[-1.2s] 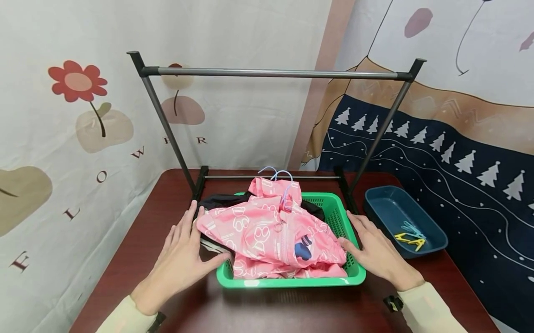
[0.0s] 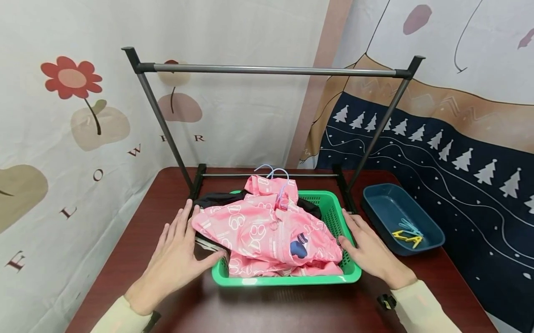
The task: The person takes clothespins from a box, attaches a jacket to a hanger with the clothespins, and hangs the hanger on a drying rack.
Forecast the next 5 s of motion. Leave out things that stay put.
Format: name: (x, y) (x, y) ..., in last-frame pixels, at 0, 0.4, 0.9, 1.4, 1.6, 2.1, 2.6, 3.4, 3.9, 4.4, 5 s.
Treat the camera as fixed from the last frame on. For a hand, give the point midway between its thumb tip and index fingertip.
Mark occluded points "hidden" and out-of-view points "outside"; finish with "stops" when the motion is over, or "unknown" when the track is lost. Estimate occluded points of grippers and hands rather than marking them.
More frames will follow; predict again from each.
green plastic laundry basket: (285, 239) (281, 239) (275, 239) (268, 240) (265, 240) (259, 240) (253, 240) stops
pink jacket on a blue hanger: (267, 231) (264, 232) (257, 232) (250, 232) (247, 232) (241, 233) (236, 232) (236, 233) (238, 233) (238, 233) (242, 233)
right hand: (333, 224) (330, 224) (324, 224) (317, 225) (315, 225) (311, 226) (306, 226) (305, 226) (306, 224) (297, 223) (288, 226)

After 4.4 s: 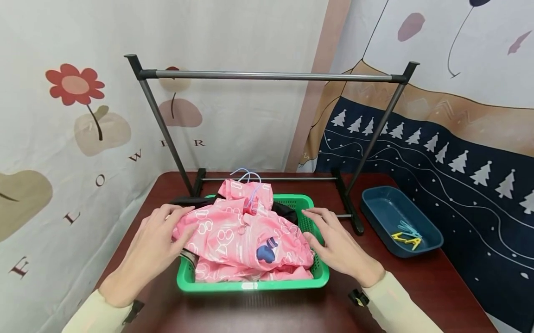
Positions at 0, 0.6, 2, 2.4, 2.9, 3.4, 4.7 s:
pink jacket on a blue hanger: (239, 236) (242, 236) (247, 225) (248, 220) (250, 216) (251, 212) (256, 215)
left hand: (187, 220) (184, 220) (180, 195) (177, 189) (176, 183) (187, 190) (181, 185)
right hand: (296, 225) (288, 229) (292, 218) (296, 214) (303, 200) (309, 193) (314, 197)

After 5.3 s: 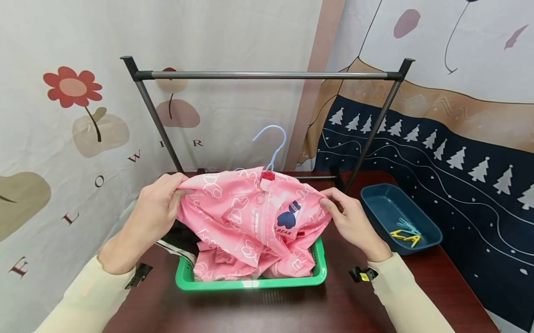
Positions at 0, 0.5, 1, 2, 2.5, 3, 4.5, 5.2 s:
left hand: (180, 186) (181, 188) (180, 192) (176, 196) stops
right hand: (312, 199) (325, 201) (350, 198) (378, 206) (387, 215) (388, 220) (394, 222) (394, 213)

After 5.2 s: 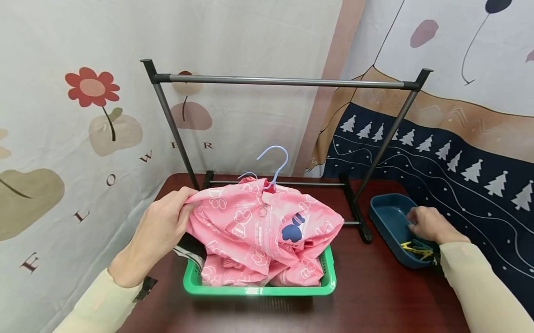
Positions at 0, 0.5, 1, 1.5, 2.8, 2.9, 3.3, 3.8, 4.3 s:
light blue clothespin: hidden (410, 216) (404, 211) (396, 208) (359, 195) (356, 195) (348, 195) (336, 197) (328, 199)
right hand: (405, 223) (398, 215) (391, 211) (382, 209) (355, 199) (352, 199) (344, 196) (334, 197) (326, 204)

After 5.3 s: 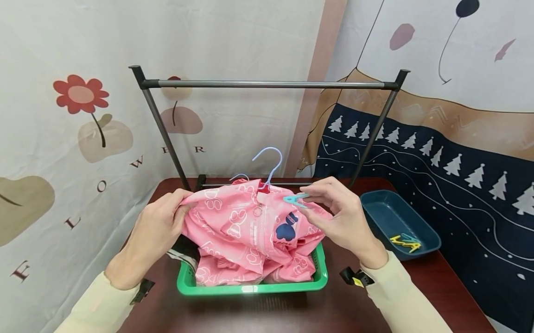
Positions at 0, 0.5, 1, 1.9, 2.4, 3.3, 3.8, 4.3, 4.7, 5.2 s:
light blue clothespin: (295, 200) (280, 198) (271, 198) (252, 186) (242, 181) (226, 183) (224, 188) (222, 194) stops
right hand: (296, 203) (279, 200) (272, 196) (248, 189) (235, 183) (221, 185) (219, 189) (218, 190) (217, 192) (209, 189)

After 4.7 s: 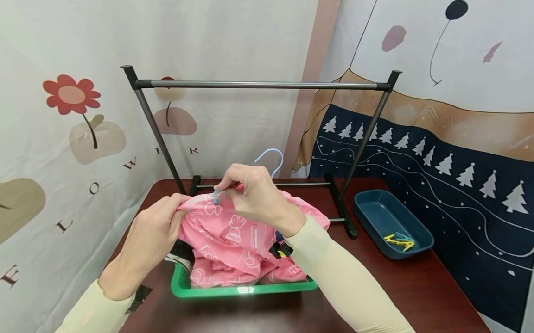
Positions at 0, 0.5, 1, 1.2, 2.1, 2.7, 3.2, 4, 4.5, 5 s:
right hand: (212, 193) (204, 191) (203, 188) (203, 187) (207, 187) (219, 193) (230, 197) (253, 205) (264, 206) (278, 206)

